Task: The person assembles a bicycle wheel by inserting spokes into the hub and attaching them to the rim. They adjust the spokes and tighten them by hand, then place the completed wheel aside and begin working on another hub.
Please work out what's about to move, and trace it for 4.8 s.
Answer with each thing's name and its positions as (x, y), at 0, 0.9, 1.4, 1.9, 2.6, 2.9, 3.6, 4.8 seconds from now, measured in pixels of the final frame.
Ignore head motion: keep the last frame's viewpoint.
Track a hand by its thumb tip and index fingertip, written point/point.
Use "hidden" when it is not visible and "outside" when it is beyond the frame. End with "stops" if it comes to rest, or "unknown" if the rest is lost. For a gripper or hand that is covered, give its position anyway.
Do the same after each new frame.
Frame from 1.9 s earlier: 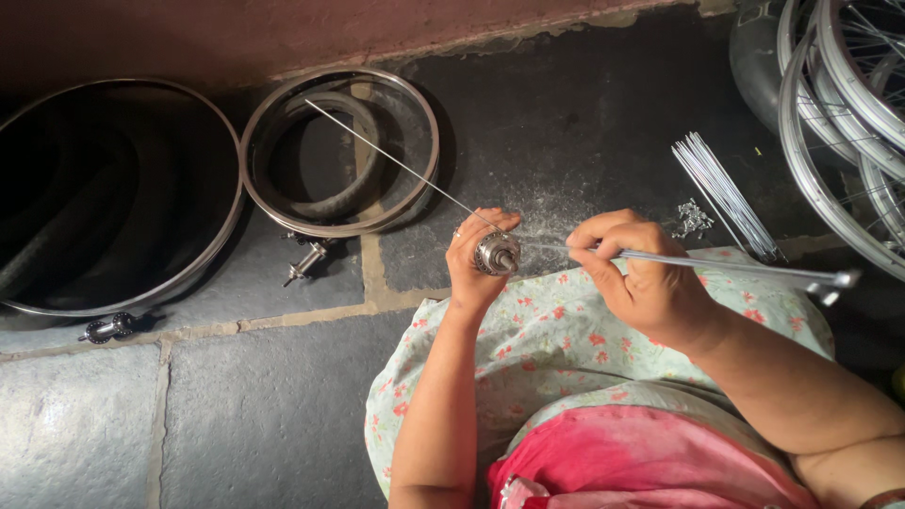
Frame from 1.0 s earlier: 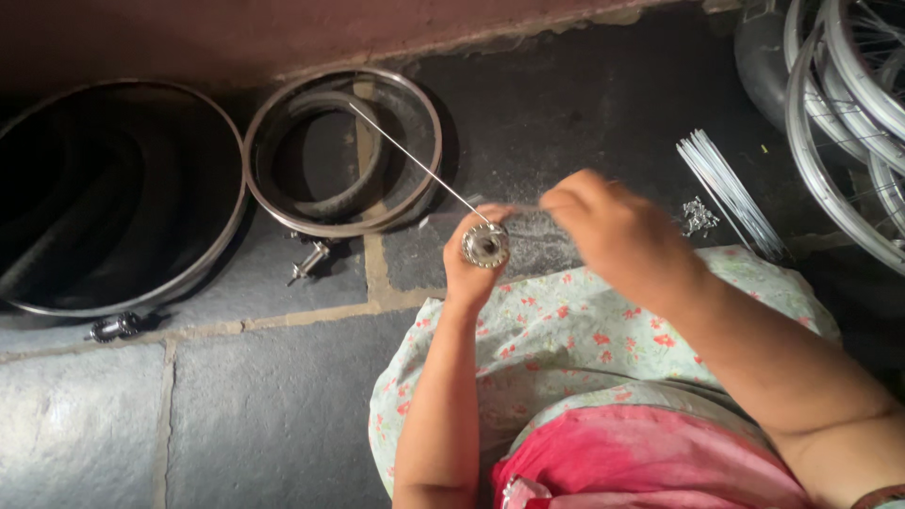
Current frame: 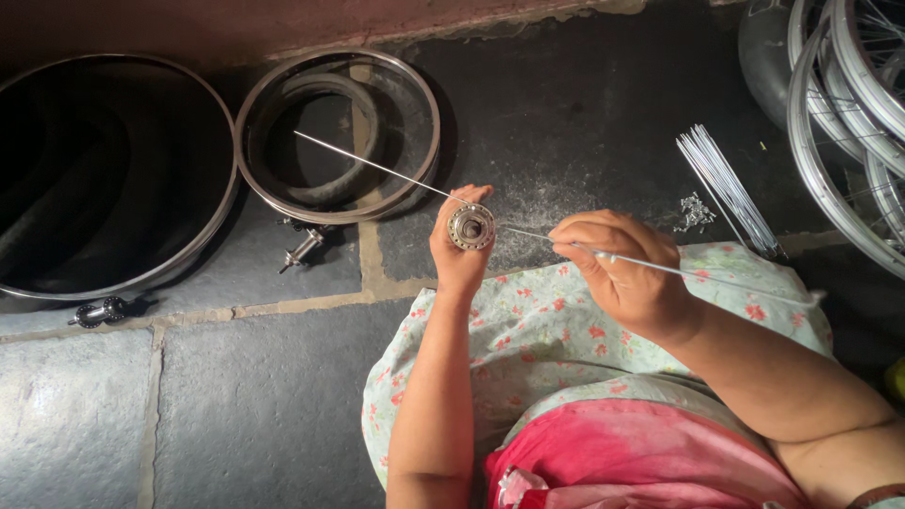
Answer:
large silver wheel hub: (471, 228) (471, 225) (471, 213) (474, 214) (474, 215) (478, 216) (473, 213) (453, 233)
silver spoke: (379, 167) (373, 154) (361, 184) (354, 183) (356, 192) (358, 194) hidden hidden
small bunch of silver spokes: (629, 260) (487, 174) (673, 228) (655, 223) (499, 184) hidden hidden hidden
left hand: (490, 223)/(485, 194) (489, 223)/(476, 192) (486, 220)/(469, 179) (487, 221)/(472, 178) (487, 223)/(476, 179) (487, 219)/(479, 185) (498, 230)/(494, 222) (479, 229)/(461, 199)
right hand: (553, 246)/(566, 236) (499, 211)/(498, 189) (597, 211)/(590, 196) (559, 224)/(550, 215) (515, 205)/(527, 136) (500, 231)/(503, 193) (472, 180)/(463, 169) (747, 239)/(769, 230)

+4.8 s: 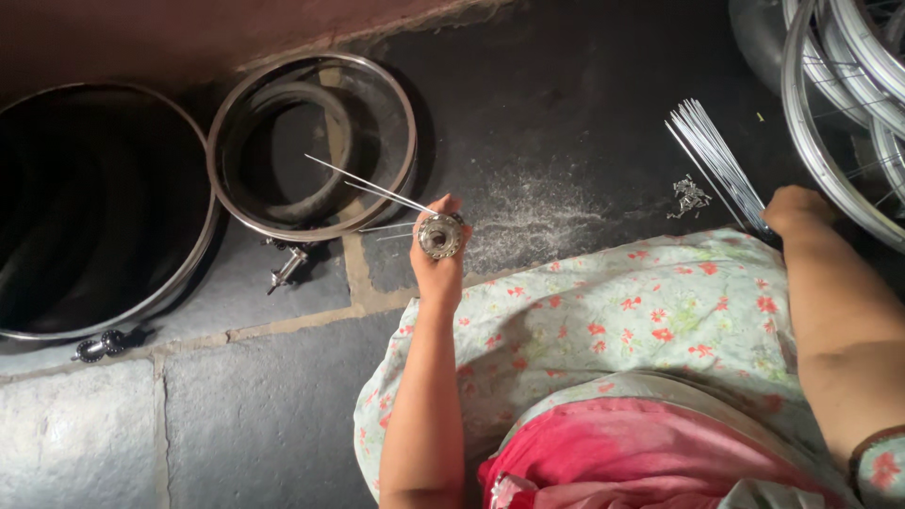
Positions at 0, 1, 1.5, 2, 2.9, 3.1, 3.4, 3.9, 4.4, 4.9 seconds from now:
large silver wheel hub: (440, 236) (442, 224) (443, 224) (443, 225) (432, 224) (429, 223) (420, 229) (425, 225) (427, 213) (434, 216)
silver spoke: hidden (615, 325) (594, 348) (584, 348) hidden hidden hidden hidden hidden hidden
silver spoke: hidden hidden hidden hidden hidden hidden hidden hidden (606, 133) (610, 297)
left hand: (467, 229)/(445, 201) (474, 215)/(445, 180) (468, 212)/(443, 183) (462, 216)/(445, 185) (447, 218)/(425, 182) (447, 229)/(414, 183) (446, 239)/(407, 191) (448, 241)/(411, 187) (446, 220)/(414, 173) (449, 207)/(436, 185)
right hand: (753, 210)/(776, 198) (671, 362)/(680, 361) (635, 389)/(647, 380) (608, 384)/(624, 376) (658, 151)/(671, 137) (729, 185)/(744, 173) (750, 207)/(762, 198) (778, 184)/(789, 177) (693, 219)/(668, 207) (639, 336)/(633, 305)

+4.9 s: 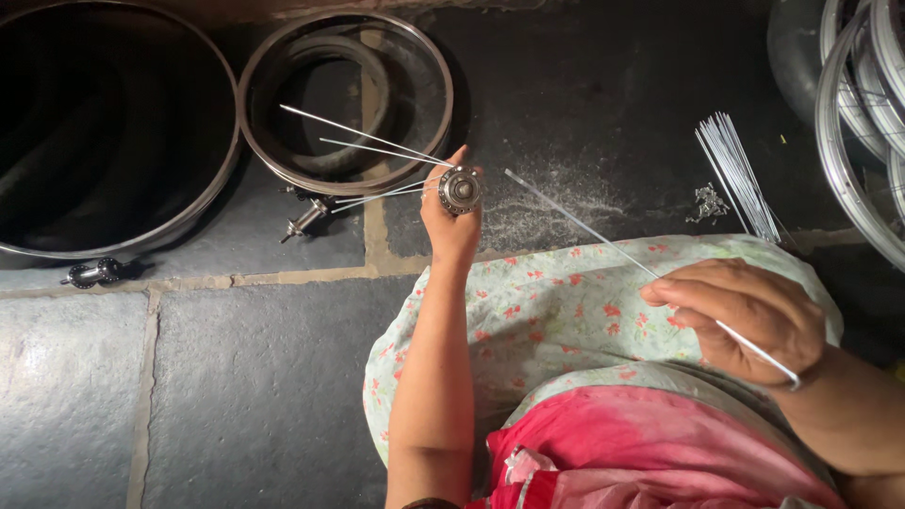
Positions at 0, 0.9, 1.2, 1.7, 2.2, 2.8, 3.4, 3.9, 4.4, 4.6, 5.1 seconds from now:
large silver wheel hub: (460, 189) (480, 196) (492, 195) (490, 188) (481, 201) (489, 186) (490, 177) (504, 186) (498, 189) (498, 191) (471, 189)
silver spoke: (648, 271) (632, 235) (554, 164) hidden hidden hidden hidden hidden hidden hidden hidden
silver spoke: hidden hidden hidden hidden hidden (759, 128) (694, 270) (666, 239) (541, 186) hidden hidden
left hand: (476, 182)/(467, 158) (492, 196)/(484, 174) (494, 199)/(495, 181) (484, 204)/(487, 182) (482, 211)/(482, 186) (490, 197)/(485, 176) (499, 186)/(482, 161) (516, 191)/(490, 154) (511, 197)/(479, 155) (505, 202)/(490, 173) (492, 199)/(449, 160)
right hand: (673, 310)/(669, 281) (653, 230)/(644, 229) (562, 158)/(556, 145) (734, 197)/(747, 180) (768, 239)/(775, 232) (752, 193)/(743, 187) (813, 298)/(781, 274) (709, 231)/(696, 225) (555, 193)/(550, 170) (630, 173)/(631, 122) (737, 241)/(760, 231)

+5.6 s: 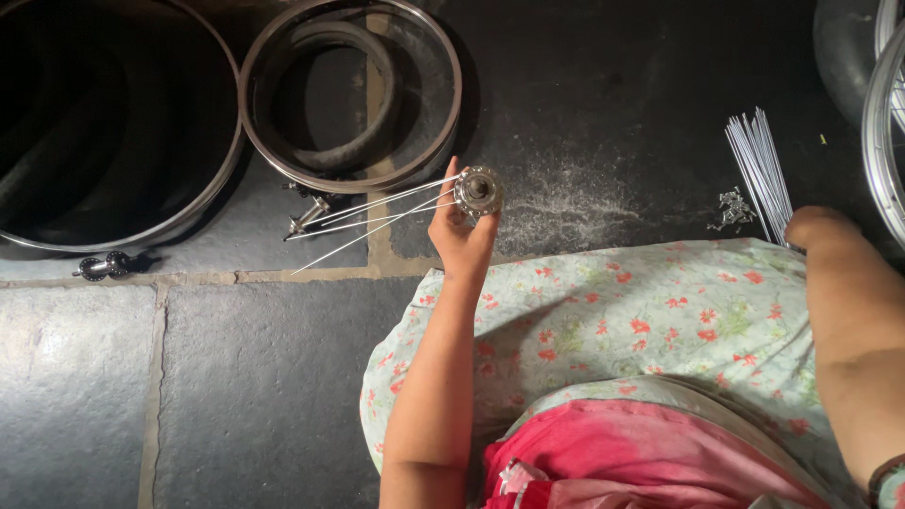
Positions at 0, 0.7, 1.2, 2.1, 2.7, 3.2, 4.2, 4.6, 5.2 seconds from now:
large silver wheel hub: (478, 191) (479, 179) (500, 186) (506, 190) (499, 195) (471, 202) (484, 195) (473, 180) (497, 176)
silver spoke: hidden (729, 154) (674, 246) (652, 221) hidden hidden hidden hidden hidden
silver spoke: hidden hidden hidden hidden hidden hidden (802, 157) (786, 149) (685, 251)
left hand: (498, 202)/(457, 163) (501, 186)/(462, 143) (520, 193)/(485, 139) (525, 198)/(490, 143) (518, 204)/(487, 149) (497, 209)/(462, 161) (503, 196)/(464, 152) (496, 184)/(455, 142) (507, 178)/(472, 136)
right hand: (785, 226)/(793, 220) outside/(892, 209) outside/(865, 276) (760, 192)/(727, 212) (697, 133)/(708, 101) (775, 243)/(795, 236) (824, 206)/(838, 206) outside (880, 335)/(864, 306)

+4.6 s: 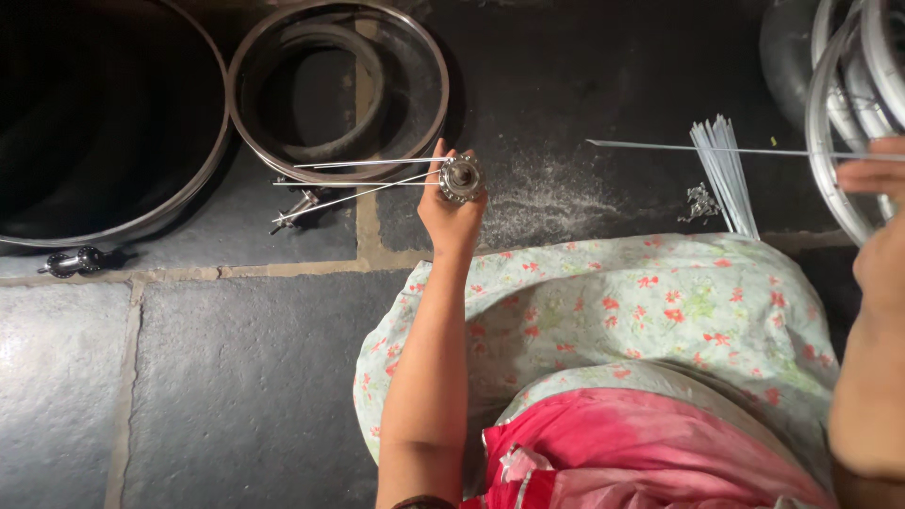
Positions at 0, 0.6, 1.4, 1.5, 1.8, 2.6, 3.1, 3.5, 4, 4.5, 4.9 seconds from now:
large silver wheel hub: (460, 178) (483, 173) (489, 180) (488, 179) (494, 178) (498, 187) (551, 210) (555, 202) (586, 223) (668, 211) (660, 215)
silver spoke: (742, 150) (664, 228) (515, 197) hidden hidden hidden hidden hidden hidden hidden hidden
left hand: (482, 182)/(442, 141) (492, 176)/(459, 134) (490, 190)/(486, 162) (490, 192)/(484, 164) (500, 192)/(488, 163) (510, 199)/(501, 160) (533, 216)/(532, 155) (547, 212)/(533, 154) (570, 256)/(569, 196) (459, 200)/(436, 180) (321, 230)/(275, 196)
right hand: (902, 178)/(864, 187) (835, 286)/(820, 269) (557, 186)/(554, 139) (569, 180)/(566, 137) (542, 217)/(539, 193) (577, 181)/(585, 167) (574, 191)/(561, 192) (577, 195)/(553, 180) (558, 237)/(557, 215) (648, 204)/(649, 201) (631, 215)/(632, 209)

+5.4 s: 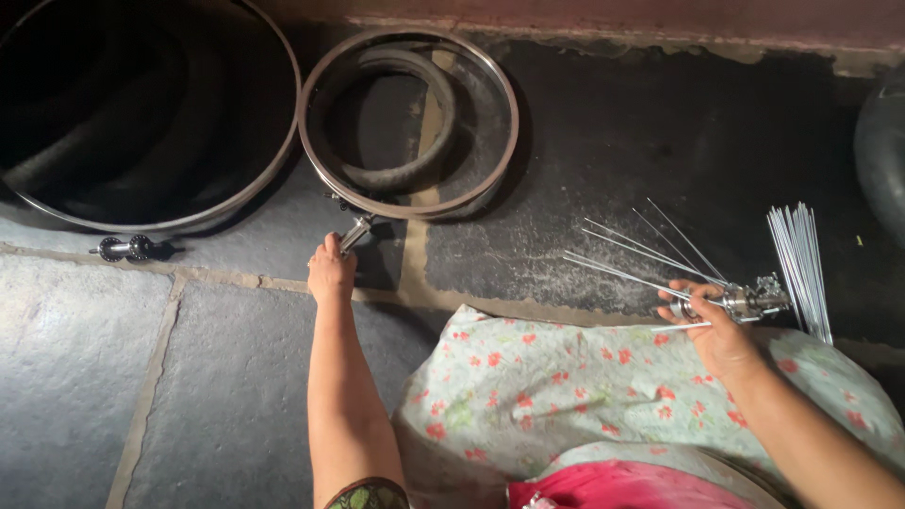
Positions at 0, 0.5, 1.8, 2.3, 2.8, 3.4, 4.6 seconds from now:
large silver wheel hub: (718, 304) (731, 318) (753, 330) (732, 322) (682, 296) (666, 293) (680, 305)
small silver wheel hub: (353, 233) (273, 220) (233, 195) (250, 233) (254, 285) (378, 194) (384, 177)
large silver wheel rim: (146, 102) (146, 102) (142, 104) (163, 137) (186, 191) (181, 189) (178, 193)
black wheel hub: (123, 249) (123, 249) (123, 249) (119, 258) (10, 412) (10, 412) hidden
left hand: (351, 245)/(336, 230) (266, 238)/(252, 216) (245, 198)/(229, 200) (248, 223)/(263, 237) (267, 288)/(249, 293) (382, 193)/(363, 189) (178, 298)/(217, 299)
right hand: (695, 299)/(694, 293) (708, 313)/(710, 308) (732, 321)/(732, 322) (713, 314)/(712, 314) (660, 288)/(661, 286) (641, 284)/(644, 280) (659, 299)/(660, 295)

